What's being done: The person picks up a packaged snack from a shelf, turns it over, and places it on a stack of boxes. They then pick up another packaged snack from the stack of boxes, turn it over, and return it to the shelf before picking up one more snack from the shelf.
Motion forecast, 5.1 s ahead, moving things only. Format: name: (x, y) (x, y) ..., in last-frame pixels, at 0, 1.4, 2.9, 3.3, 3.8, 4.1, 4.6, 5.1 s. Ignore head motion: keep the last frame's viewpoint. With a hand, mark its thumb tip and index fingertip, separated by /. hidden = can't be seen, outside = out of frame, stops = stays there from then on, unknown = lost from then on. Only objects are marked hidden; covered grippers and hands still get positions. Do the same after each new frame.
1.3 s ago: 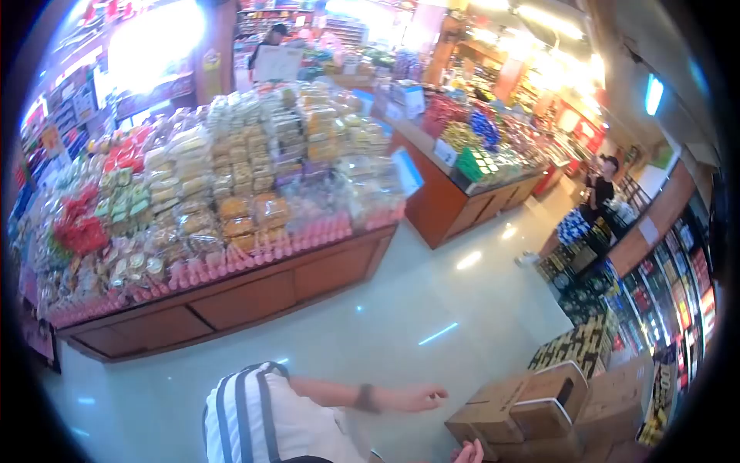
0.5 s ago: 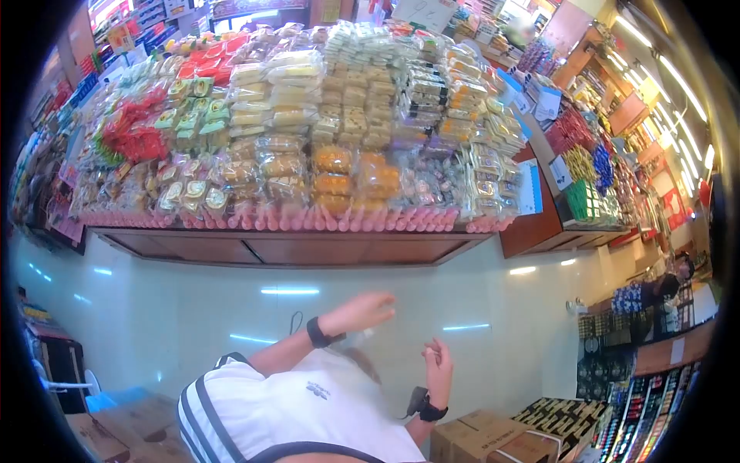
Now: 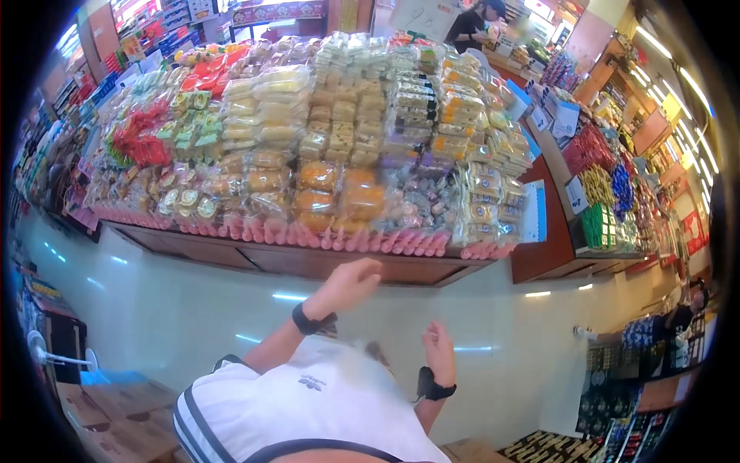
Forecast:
orange pastry in clear wrapper: (362, 201) (364, 198) outside outside outside outside outside outside
left hand: (378, 279)/(378, 266) (353, 183)/(349, 181) outside outside outside outside outside outside
right hand: (425, 334)/(431, 322) (377, 200)/(385, 195) outside outside outside outside outside unknown

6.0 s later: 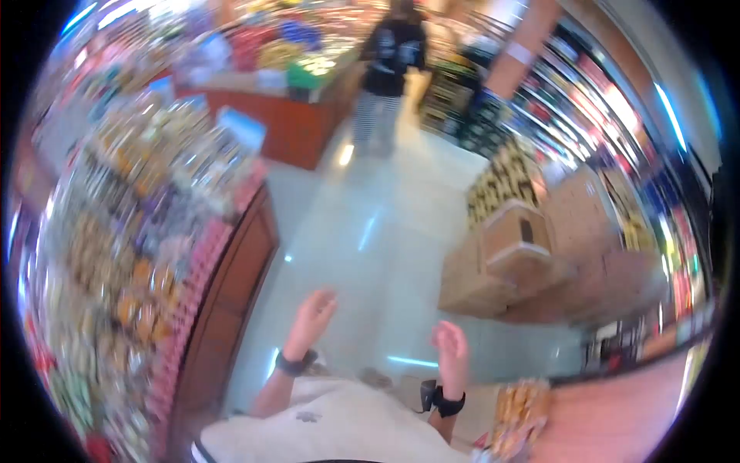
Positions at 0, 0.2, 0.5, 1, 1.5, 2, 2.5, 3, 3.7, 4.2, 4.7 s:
orange pastry in clear wrapper: hidden hidden hidden (128, 306) (128, 306) (128, 306) (128, 306) (128, 303) (134, 303) (138, 291) (208, 297)
left hand: (332, 305)/(332, 295) (327, 307)/(328, 300) (343, 292)/(345, 287) (251, 258)/(246, 252) (216, 299)/(212, 299) (147, 314)/(143, 311) (119, 345)/(116, 344) (117, 314)/(111, 320) (119, 302)/(110, 307) (120, 303)/(108, 299) (180, 311)/(170, 289)
right hand: (442, 333)/(440, 325) (389, 354)/(394, 338) (398, 339)/(402, 326) (332, 244)/(328, 234) (259, 237)/(250, 233) (190, 238)/(187, 237) (139, 264)/(138, 262) (124, 283)/(123, 281) (129, 286)/(129, 283) (135, 284)/(138, 279) (211, 308)/(215, 301)

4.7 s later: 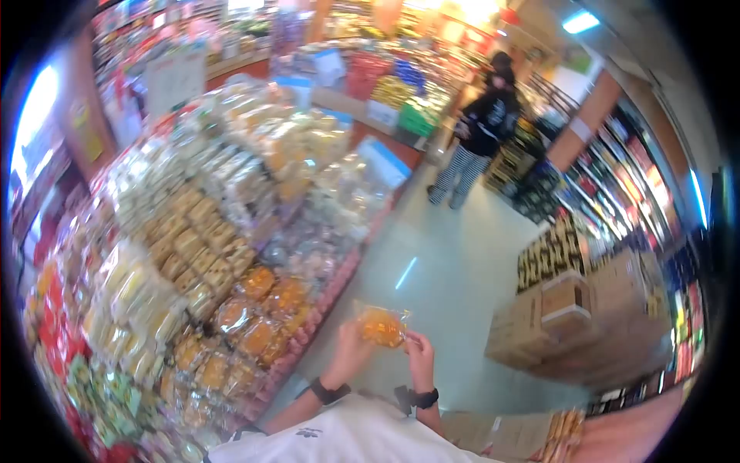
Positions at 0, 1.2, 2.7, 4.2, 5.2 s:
orange pastry in clear wrapper: (382, 328) (526, 446) (567, 452) hidden hidden
left hand: (374, 342)/(365, 320) (545, 437)/(553, 432) (583, 446)/(588, 441) (514, 354)/(515, 343) (440, 306)/(430, 299)
right hand: (409, 340)/(408, 333) outside/(532, 461) outside (562, 369)/(559, 365) (477, 265)/(469, 266)

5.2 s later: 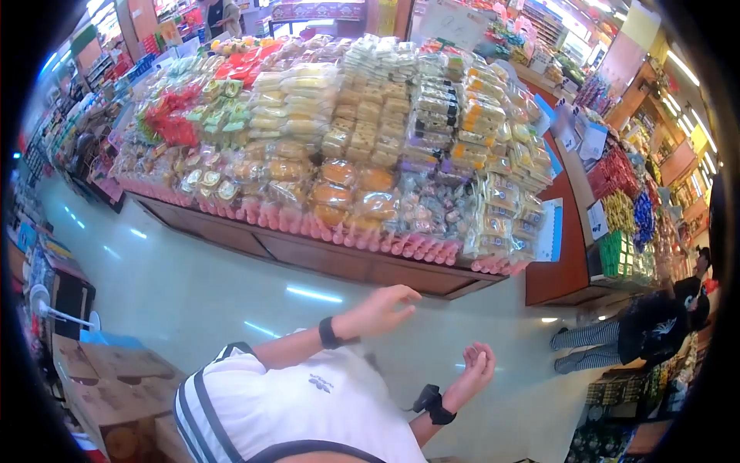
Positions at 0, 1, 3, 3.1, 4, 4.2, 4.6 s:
orange pastry in clear wrapper: (376, 205) (382, 192) hidden (450, 262) (440, 188) (430, 176) (442, 180)
left hand: (412, 311)/(418, 296) (375, 199)/(382, 189) unknown
right hand: (485, 354)/(481, 346) (398, 211)/(409, 203) unknown

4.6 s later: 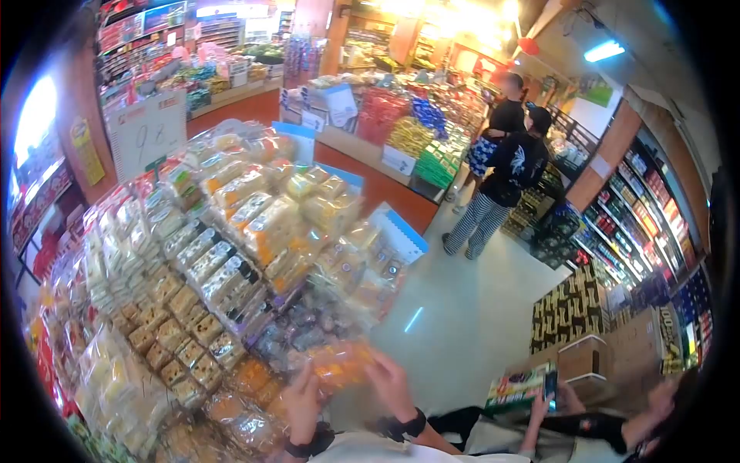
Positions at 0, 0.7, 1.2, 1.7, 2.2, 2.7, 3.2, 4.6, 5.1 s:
orange pastry in clear wrapper: (339, 365) (441, 401) outside hidden hidden hidden hidden hidden hidden
left hand: (315, 378)/(312, 361) (423, 399)/(426, 384) outside unknown
right hand: (368, 369)/(370, 351) (464, 420)/(471, 408) outside unknown

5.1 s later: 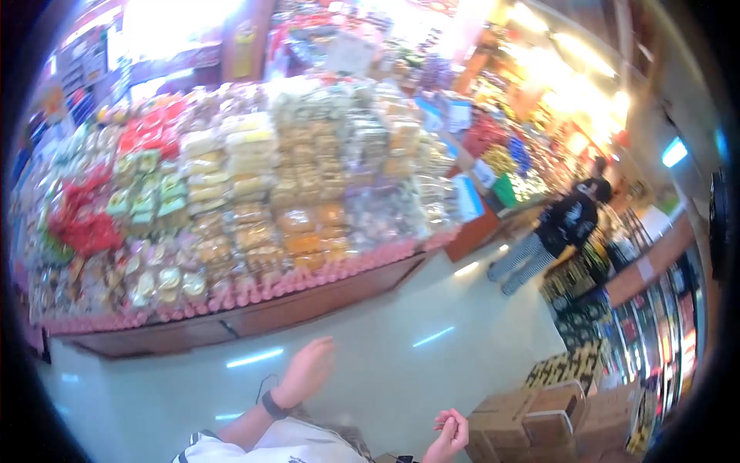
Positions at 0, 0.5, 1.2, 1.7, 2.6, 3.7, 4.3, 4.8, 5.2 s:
orange pastry in clear wrapper: (303, 243) (303, 243) (303, 243) (308, 238) (447, 330) outside outside outside hidden
left hand: (330, 363)/(333, 349) (299, 299)/(296, 289) (310, 249)/(304, 236) (310, 238)/(292, 226) (429, 319)/(438, 301) outside outside outside outside
right hand: (448, 419)/(449, 411) (395, 308)/(391, 305) (340, 236)/(341, 234) (318, 238)/(320, 234) (453, 353)/(458, 351) outside outside outside unknown

